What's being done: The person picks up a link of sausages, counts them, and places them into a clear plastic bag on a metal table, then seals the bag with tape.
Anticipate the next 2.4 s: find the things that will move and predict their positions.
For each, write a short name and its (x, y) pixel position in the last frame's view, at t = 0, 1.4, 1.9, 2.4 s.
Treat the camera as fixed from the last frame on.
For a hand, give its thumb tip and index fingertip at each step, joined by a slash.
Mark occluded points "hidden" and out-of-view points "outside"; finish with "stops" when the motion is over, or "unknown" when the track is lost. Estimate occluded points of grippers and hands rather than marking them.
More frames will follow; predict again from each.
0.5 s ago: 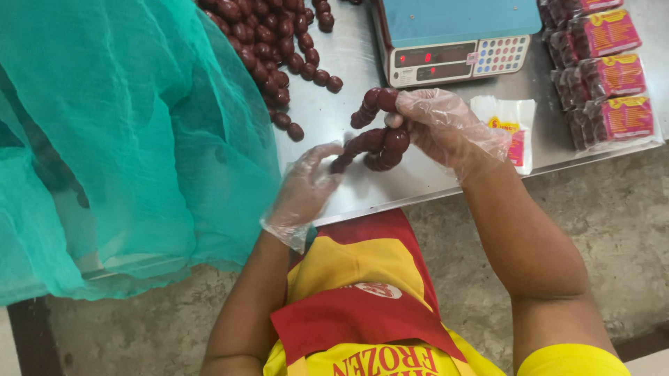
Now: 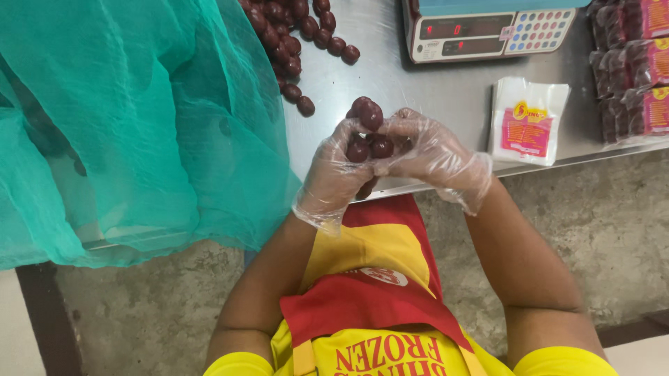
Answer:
folded string of dark red sausages: (369, 131) (387, 119) (424, 45) outside
short string of dark red sausages: (366, 188) (337, 161) (315, 147) (313, 145)
left hand: (389, 160)/(377, 132) (335, 138)/(339, 146) (293, 145)/(290, 146) (289, 152)/(282, 150)
right hand: (381, 171)/(370, 136) (416, 124)/(407, 111) unknown

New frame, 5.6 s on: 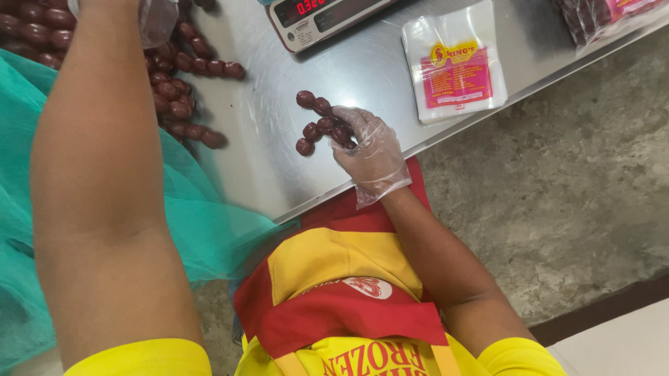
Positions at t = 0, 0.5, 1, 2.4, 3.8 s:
short string of dark red sausages: (326, 124) (324, 125) (320, 126) (349, 135) (323, 179)
long string of dark red sausages: hidden hidden (235, 40) (229, 186) (229, 204)
right hand: (334, 143)/(335, 110) (332, 146)/(331, 111) (328, 143)/(332, 107) (349, 133)/(354, 95) (340, 197)/(341, 182)

